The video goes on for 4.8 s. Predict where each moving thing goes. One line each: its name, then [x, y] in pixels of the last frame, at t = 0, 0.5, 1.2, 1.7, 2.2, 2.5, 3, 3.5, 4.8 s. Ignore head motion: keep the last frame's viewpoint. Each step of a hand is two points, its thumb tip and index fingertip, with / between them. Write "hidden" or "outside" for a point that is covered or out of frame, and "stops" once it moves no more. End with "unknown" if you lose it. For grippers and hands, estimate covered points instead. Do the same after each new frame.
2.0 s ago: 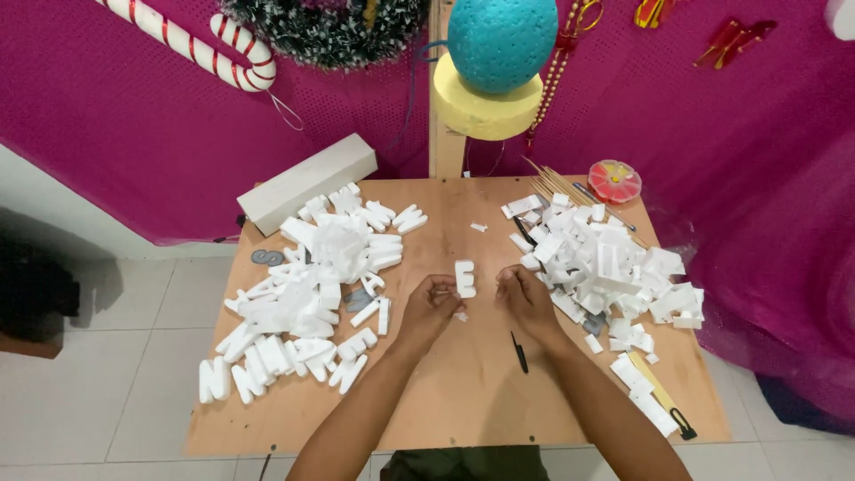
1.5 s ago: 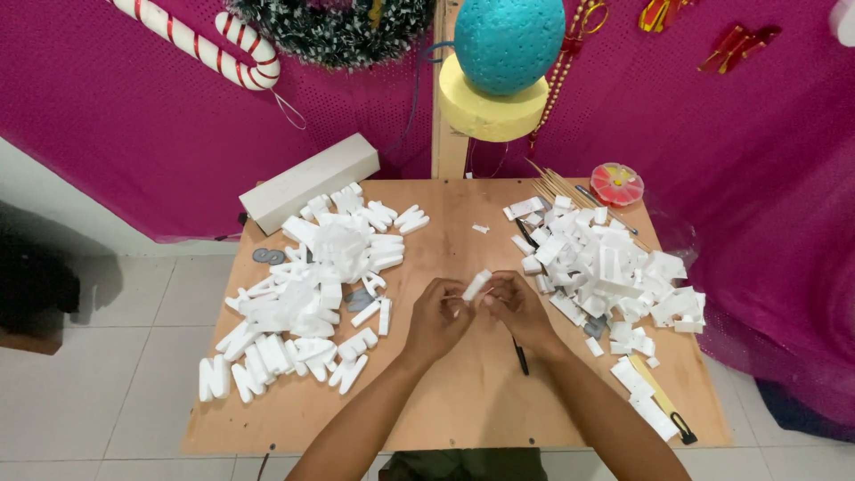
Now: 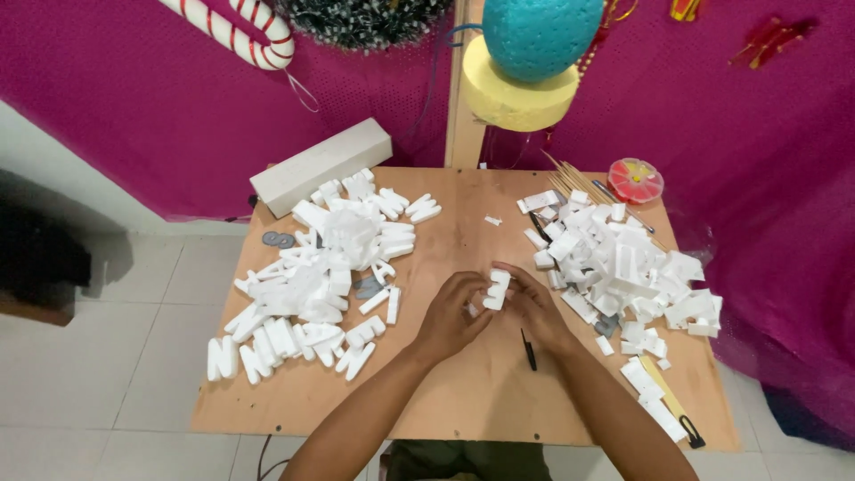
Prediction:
white foam letter E: [497, 289] [447, 263] [254, 290] hidden hidden hidden hidden hidden hidden
white foam letter M: [282, 337] [282, 337] [282, 337] [288, 325] [293, 313] [297, 305] [366, 296] [455, 293] [493, 282]
left hand: [491, 311]/[490, 286] [453, 288]/[438, 257] [274, 281]/[245, 258] [307, 307]/[291, 283] [311, 305]/[294, 281] [307, 300]/[297, 285] [347, 307]/[337, 294] [446, 302]/[434, 283] [476, 300]/[480, 288]

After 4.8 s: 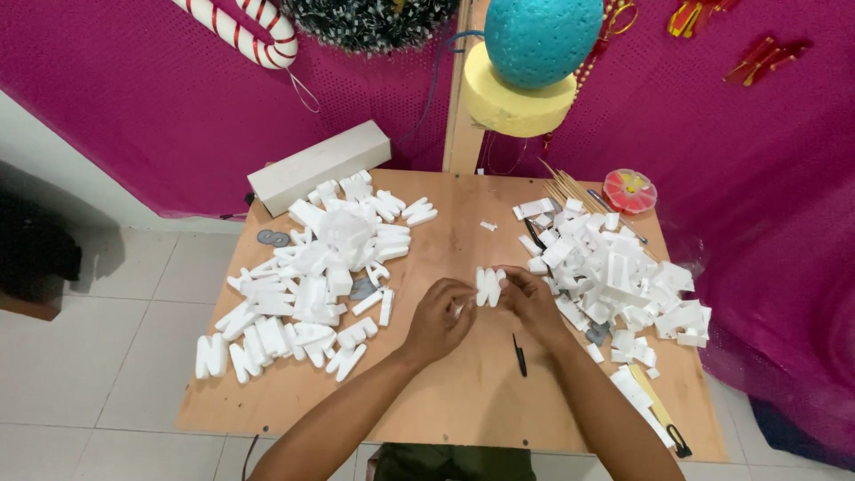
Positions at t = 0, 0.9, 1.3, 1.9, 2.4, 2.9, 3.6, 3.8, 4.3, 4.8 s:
white foam letter M: [489, 286] [459, 283] [324, 246] hidden hidden hidden hidden hidden hidden hidden
white foam letter M: [391, 247] [391, 247] [391, 247] [391, 247] [391, 247] [398, 252] [406, 243] [457, 263] [484, 294] [484, 293]
left hand: [471, 303]/[476, 291] [461, 306]/[442, 266] [328, 269]/[307, 230] [364, 269]/[373, 239] [358, 261]/[374, 238] [381, 265]/[394, 245] [401, 257]/[398, 238] [443, 269]/[441, 254] [477, 310]/[477, 290] [479, 318]/[477, 291]
right hand: [502, 280]/[493, 268] [513, 274]/[493, 270] [524, 270]/[488, 277] [524, 272]/[484, 285] [522, 273]/[483, 288] [518, 276]/[482, 290] [516, 276]/[483, 290] [512, 279]/[484, 286] [493, 291]/[488, 281] [494, 288]/[490, 273]

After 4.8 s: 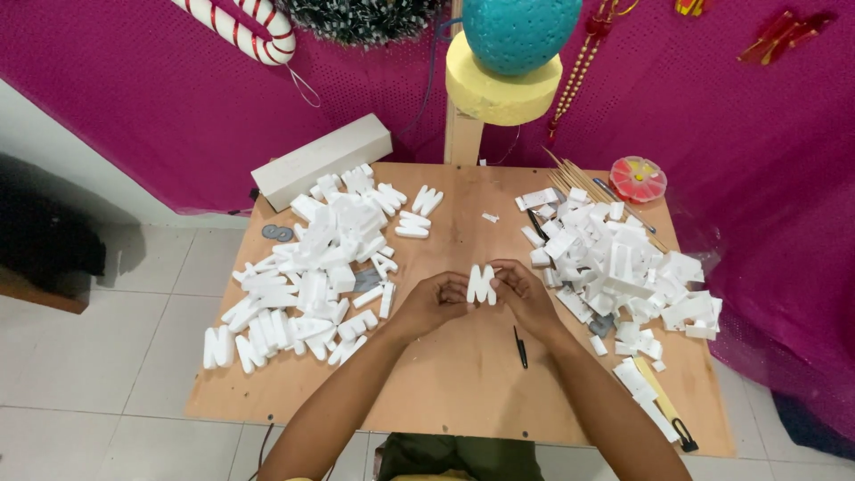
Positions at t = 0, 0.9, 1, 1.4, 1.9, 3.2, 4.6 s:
white foam letter M: [481, 285] [434, 242] [406, 221] stops
left hand: [475, 309]/[474, 283] [420, 263]/[423, 241] [390, 244]/[394, 221] [338, 269]/[326, 224] [335, 267]/[333, 230] [295, 280]/[310, 244] [292, 274]/[294, 268]
right hand: [491, 279]/[488, 264] [507, 272]/[491, 262] stops

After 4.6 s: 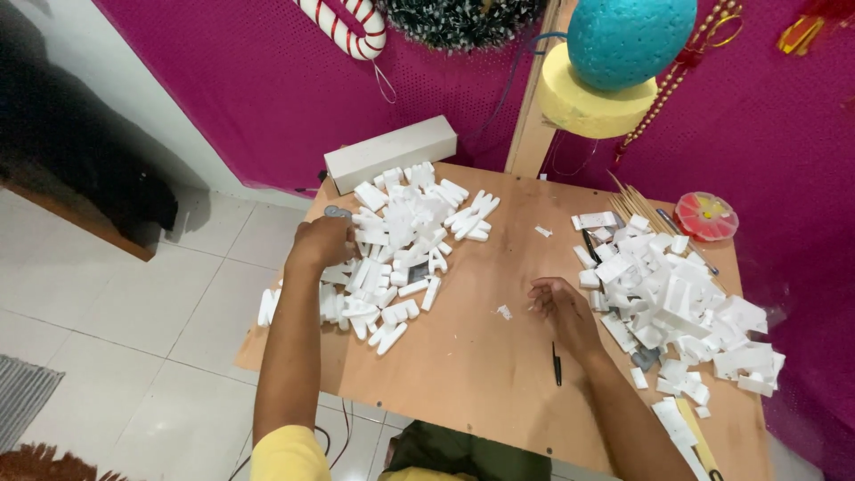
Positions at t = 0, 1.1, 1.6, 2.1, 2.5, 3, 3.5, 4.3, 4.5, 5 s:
white foam letter A: hidden hidden [432, 259] [511, 309] [510, 303] [503, 307] [506, 295] [506, 295] [506, 294] [512, 287]
left hand: [348, 252]/[351, 247] [364, 241]/[355, 225] [431, 268]/[443, 240] [509, 316]/[520, 294] [512, 311]/[509, 289] [512, 302]/[507, 293] [500, 294]/[497, 271] [494, 289]/[500, 280] [491, 288]/[501, 281] [506, 310]/[503, 273]
right hand: [558, 282]/[532, 283] [555, 284]/[531, 286] [553, 285]/[531, 286] [530, 300]/[524, 290] [525, 303]/[521, 291] [518, 319]/[515, 304] [515, 315]/[519, 301] [514, 319]/[514, 301] [515, 319]/[515, 299] [522, 308]/[522, 292]

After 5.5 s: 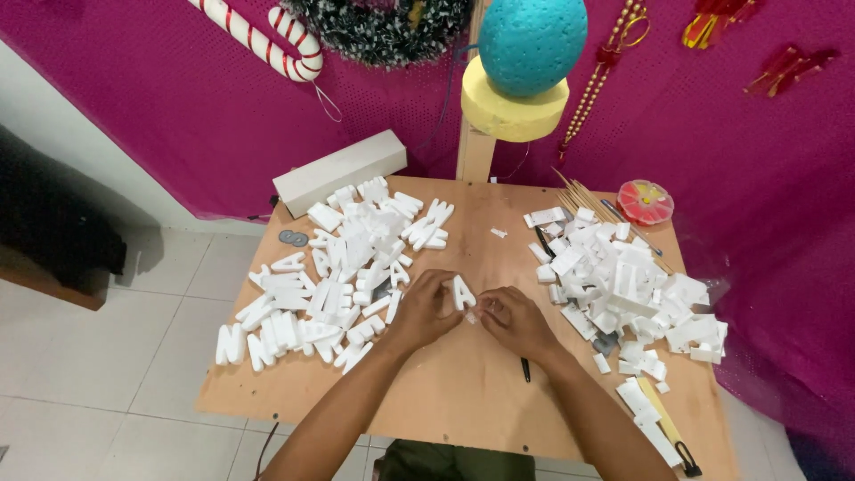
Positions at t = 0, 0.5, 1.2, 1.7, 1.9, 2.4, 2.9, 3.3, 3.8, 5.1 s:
white foam letter A: [462, 293] [448, 271] [454, 244] [462, 239] stops
left hand: [463, 317]/[458, 276] [451, 281]/[446, 257] [454, 253]/[455, 245] [461, 249]/[463, 236] stops
right hand: [483, 314]/[479, 298] [493, 301]/[490, 287] [489, 294]/[488, 283] [491, 296]/[489, 286] stops

